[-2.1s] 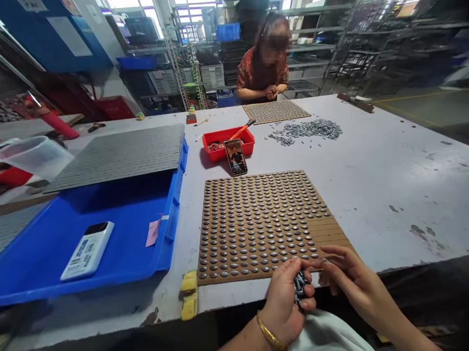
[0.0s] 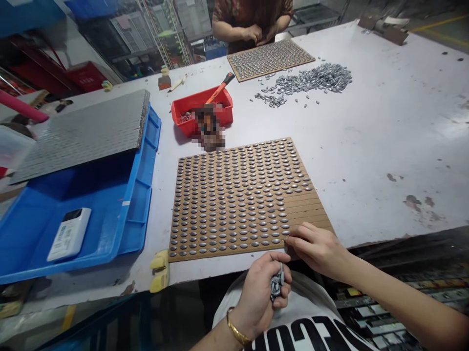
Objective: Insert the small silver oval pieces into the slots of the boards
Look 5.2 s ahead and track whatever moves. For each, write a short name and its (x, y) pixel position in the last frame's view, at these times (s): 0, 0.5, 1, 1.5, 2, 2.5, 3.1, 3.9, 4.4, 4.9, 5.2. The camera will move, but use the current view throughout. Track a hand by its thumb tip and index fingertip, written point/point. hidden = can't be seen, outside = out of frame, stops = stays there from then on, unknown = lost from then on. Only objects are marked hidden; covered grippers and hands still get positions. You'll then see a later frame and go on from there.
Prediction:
handful of silver oval pieces: (277, 283) (278, 266) (278, 268) (279, 269) (280, 265) (282, 267) (282, 266) (282, 256) (283, 255) (287, 259) (285, 259)
silver oval piece: hidden hidden (290, 246) (286, 242) (302, 214) (297, 197) (287, 195) stops
silver oval piece: hidden hidden hidden hidden hidden hidden (299, 250) (299, 238) (301, 207) (289, 200) (289, 201)
left hand: (281, 262)/(286, 260) (285, 245)/(281, 252) (284, 244)/(280, 251) (284, 244)/(286, 249) (290, 245)/(284, 250) (292, 248)/(289, 247) (296, 250)/(293, 247) (296, 241)/(292, 240) (288, 236)/(288, 231) (293, 235)/(291, 241) (285, 238)/(290, 237)
right hand: (296, 243)/(285, 243) (292, 256)/(289, 258) (301, 252)/(294, 255) (299, 250)/(283, 246) (312, 220)/(303, 217) (305, 201)/(299, 201) (298, 199)/(287, 200) (311, 244)/(301, 246) (309, 214)/(301, 213) (298, 204)/(290, 204) (298, 204)/(291, 207)

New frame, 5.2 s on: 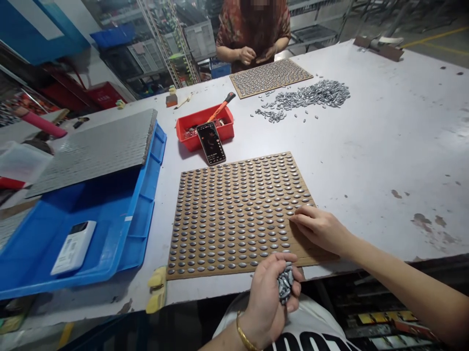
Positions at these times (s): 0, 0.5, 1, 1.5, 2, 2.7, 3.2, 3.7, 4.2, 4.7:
handful of silver oval pieces: (285, 283) (289, 289) (285, 287) (282, 288) (285, 289) (288, 296) (288, 296) (287, 294) (286, 295) (284, 291)
silver oval piece: hidden (303, 275) (294, 264) (294, 265) (301, 258) (307, 243) (306, 234) (292, 224) stops
left hand: (285, 259)/(290, 258) (298, 267)/(297, 269) (296, 268)/(291, 265) (292, 266)/(288, 267) (288, 269)/(290, 261) (298, 273)/(299, 268) (304, 277)/(300, 272) (305, 276)/(301, 272) (303, 276)/(300, 273) (295, 269)/(291, 266)
right hand: (300, 222)/(292, 224) (299, 220)/(292, 223) (307, 266)/(297, 265) (306, 274)/(297, 278) (314, 261)/(304, 263) (316, 246)/(309, 245) (316, 240)/(308, 237) (302, 229)/(294, 228) stops

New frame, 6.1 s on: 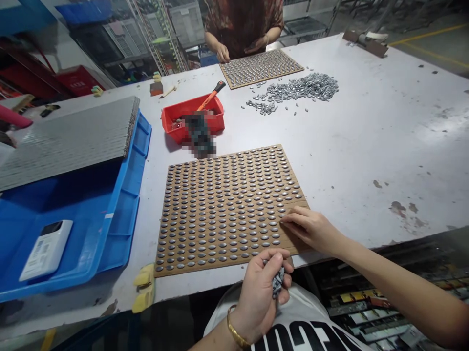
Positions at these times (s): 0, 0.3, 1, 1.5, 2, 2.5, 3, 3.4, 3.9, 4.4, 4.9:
handful of silver oval pieces: (277, 281) (276, 278) (275, 280) (275, 282) (276, 281) (278, 284) (272, 282) (275, 288) (276, 293) (276, 294) (279, 296)
silver oval piece: hidden hidden hidden hidden (280, 253) (286, 257) (296, 231) (297, 228) stops
silver oval piece: hidden hidden hidden hidden hidden hidden hidden hidden (288, 270) (293, 272) (297, 275)
left hand: (281, 254)/(286, 254) (278, 254)/(282, 249) (278, 253)/(280, 250) (280, 252)/(279, 263) (279, 253)/(282, 260) (284, 258)/(284, 262) (270, 257)/(274, 255) (283, 261)/(287, 261) (289, 268)/(284, 269) (291, 273)/(291, 267) (294, 274)/(292, 269)
right hand: (288, 223)/(282, 224) (289, 223)/(283, 226) (296, 250)/(290, 251) (290, 261)/(283, 263) (291, 261)/(282, 259) (297, 263)/(288, 262) (305, 235)/(299, 234) (305, 231)/(298, 231) stops

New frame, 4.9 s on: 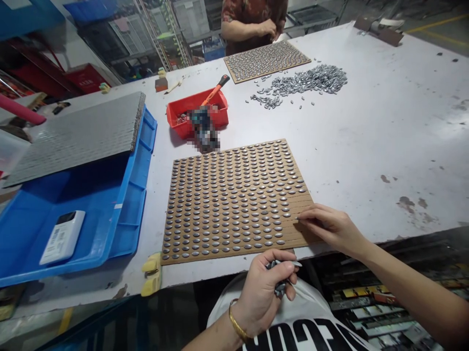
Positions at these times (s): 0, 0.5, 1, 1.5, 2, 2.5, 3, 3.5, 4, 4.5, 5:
silver oval piece: (298, 218) (296, 219) (295, 218) (295, 218) (296, 218) (295, 218) (296, 219) (296, 219) (296, 219) (287, 221) (287, 221)

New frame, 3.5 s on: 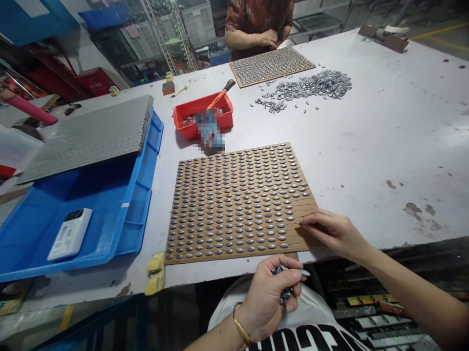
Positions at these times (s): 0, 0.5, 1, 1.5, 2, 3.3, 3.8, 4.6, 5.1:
handful of silver oval pieces: (284, 291) (284, 292) (283, 290) (278, 284) (274, 275) (286, 289) (285, 293) (286, 297) (285, 297)
silver oval piece: (300, 222) (300, 222) (290, 224) stops
silver oval piece: (304, 273) (305, 273) (304, 271) (296, 264) (289, 257) (300, 231) stops
left hand: (303, 274)/(298, 268) (304, 274)/(297, 268) (303, 272)/(296, 267) (293, 265)/(289, 258) (288, 256)/(283, 254) (296, 264)/(299, 263) (301, 269)/(294, 273) (308, 276)/(301, 285) (303, 273)/(303, 283)
right hand: (308, 226)/(302, 227) (308, 226)/(301, 226) (298, 227)/(290, 227) (297, 225)/(291, 228) (299, 261)/(291, 263) (308, 233)/(302, 233) stops

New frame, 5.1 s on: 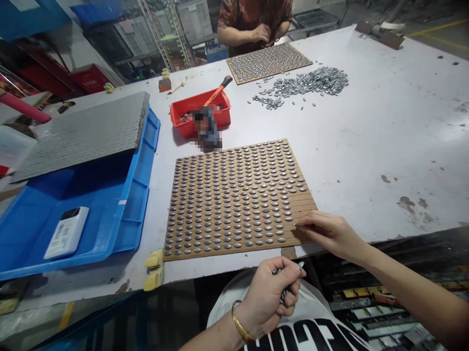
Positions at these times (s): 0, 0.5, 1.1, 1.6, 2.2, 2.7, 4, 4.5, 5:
handful of silver oval pieces: (282, 289) (283, 289) (282, 287) (276, 278) (283, 283) (283, 285) (263, 269) (272, 285) (275, 288)
silver oval piece: (301, 264) (303, 266) (301, 263) (290, 253) (290, 231) stops
left hand: (300, 265)/(299, 275) (302, 268)/(300, 276) (300, 266)/(298, 275) (288, 252)/(290, 263) (287, 264)/(292, 259) (296, 260)/(292, 265) (265, 244)/(273, 250) (275, 254)/(277, 264) (284, 268)/(290, 267)
right hand: (305, 228)/(298, 229) (304, 229)/(297, 230) (296, 227)/(291, 230) (299, 235)/(290, 234) (302, 236)/(291, 236) (300, 236)/(288, 236) (308, 251)/(300, 252) (309, 242)/(299, 242) (308, 242)/(298, 241)

